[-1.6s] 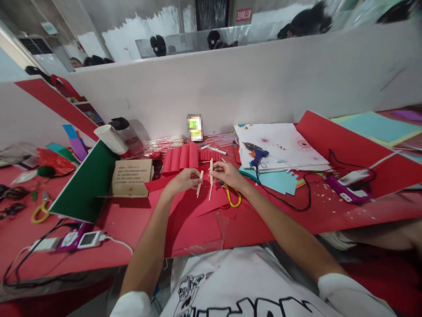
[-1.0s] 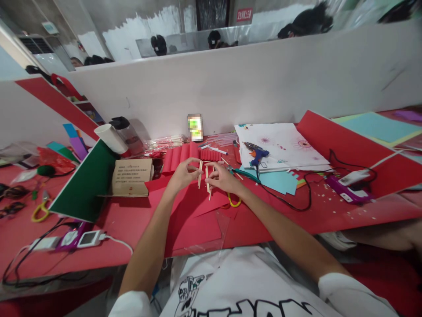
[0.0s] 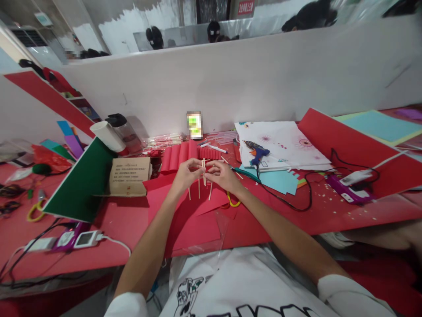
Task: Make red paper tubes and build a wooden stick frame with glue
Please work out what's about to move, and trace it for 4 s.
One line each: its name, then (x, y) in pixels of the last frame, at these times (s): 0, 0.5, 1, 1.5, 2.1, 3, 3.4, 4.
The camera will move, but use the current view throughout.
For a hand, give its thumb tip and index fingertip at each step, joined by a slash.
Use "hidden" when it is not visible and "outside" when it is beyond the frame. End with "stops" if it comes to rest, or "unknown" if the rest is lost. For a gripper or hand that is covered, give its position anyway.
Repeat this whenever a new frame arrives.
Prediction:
left hand: (209, 170)/(203, 167) (209, 169)/(206, 164) (211, 170)/(210, 156) (215, 192)/(214, 159) (212, 186)/(213, 158) (210, 188)/(213, 158) stops
right hand: (204, 176)/(204, 167) (204, 174)/(203, 167) (209, 169)/(209, 164) stops

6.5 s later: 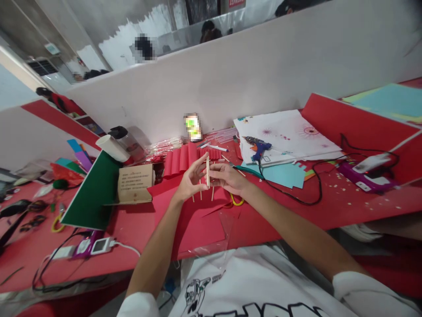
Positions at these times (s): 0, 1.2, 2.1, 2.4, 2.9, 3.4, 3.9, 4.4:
bundle of wooden sticks: (208, 171) (207, 170) (200, 166) (185, 161) (185, 160) (195, 166) (194, 169) (193, 170)
blue hot glue gun: (259, 146) (259, 146) (259, 146) (259, 146) (259, 146) (257, 144) (264, 130) (253, 120)
left hand: (208, 191)/(207, 156) (207, 186)/(207, 157) (197, 179)/(201, 155) (178, 170)/(186, 151) (178, 168)/(185, 151) (190, 180)/(196, 154) (187, 184)/(196, 156) (184, 185)/(196, 157)
right hand: (208, 173)/(205, 173) (206, 170)/(204, 169) (207, 169)/(204, 173) (229, 154)/(226, 156) (228, 163)/(229, 161) (254, 149)/(267, 136) (261, 139)/(272, 125) (249, 138)/(251, 133)

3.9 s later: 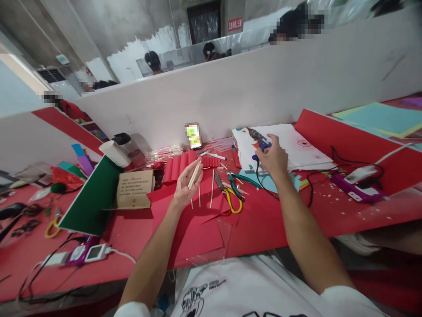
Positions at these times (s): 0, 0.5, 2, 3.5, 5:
blue hot glue gun: (260, 141) (250, 131) (229, 162) (229, 161) (227, 164)
left hand: (187, 189)/(197, 163) (184, 191)/(197, 164) (195, 185)/(201, 164) (197, 185)/(203, 164) (198, 184)/(204, 164)
right hand: (258, 149)/(268, 136) (246, 147)/(248, 143) (222, 166)/(228, 172) (223, 165)/(230, 173) (222, 168)/(231, 175)

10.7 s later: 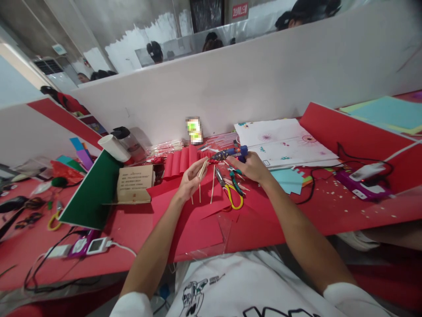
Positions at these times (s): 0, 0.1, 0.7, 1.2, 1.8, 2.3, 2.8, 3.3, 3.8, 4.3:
bundle of wooden sticks: (202, 170) (203, 170) (202, 169) (200, 169) (201, 172) (201, 172) (204, 178) stops
blue hot glue gun: (234, 152) (233, 153) (234, 155) (255, 138) (262, 146) (262, 150) stops
left hand: (199, 180)/(205, 160) (200, 180)/(205, 160) (199, 179)/(204, 160) (195, 182)/(200, 158) (193, 186)/(201, 158) (192, 186)/(202, 159) (192, 193)/(206, 162) (195, 192)/(208, 164) stops
right hand: (227, 158)/(234, 166) (226, 159)/(235, 166) (227, 160)/(235, 168) (245, 151)/(249, 154) (257, 155)/(268, 156) (249, 147)/(251, 145) (215, 166)/(217, 163) (215, 167)/(218, 165) stops

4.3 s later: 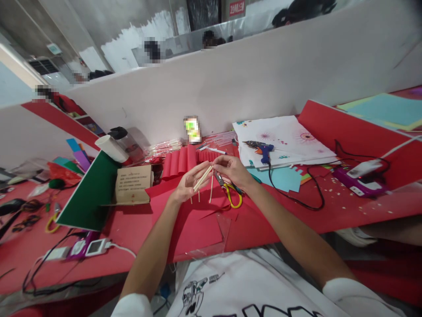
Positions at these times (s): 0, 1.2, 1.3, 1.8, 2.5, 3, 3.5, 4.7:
bundle of wooden sticks: (203, 178) (204, 163) (204, 163) (205, 162) (206, 161) (233, 151) (233, 156) (230, 160)
left hand: (193, 190)/(207, 163) (189, 168)/(189, 166) (190, 168)/(190, 166) (190, 167)/(189, 164) (191, 167)/(192, 163) (192, 164)/(194, 164) (194, 164)/(196, 166) (204, 169)/(205, 172)
right hand: (211, 167)/(213, 166) (219, 159)/(219, 158) (219, 159)/(219, 157) (219, 160)/(219, 158) (219, 158)/(220, 158) (244, 148)/(243, 149) (241, 155)/(239, 155) (238, 164)/(237, 164)

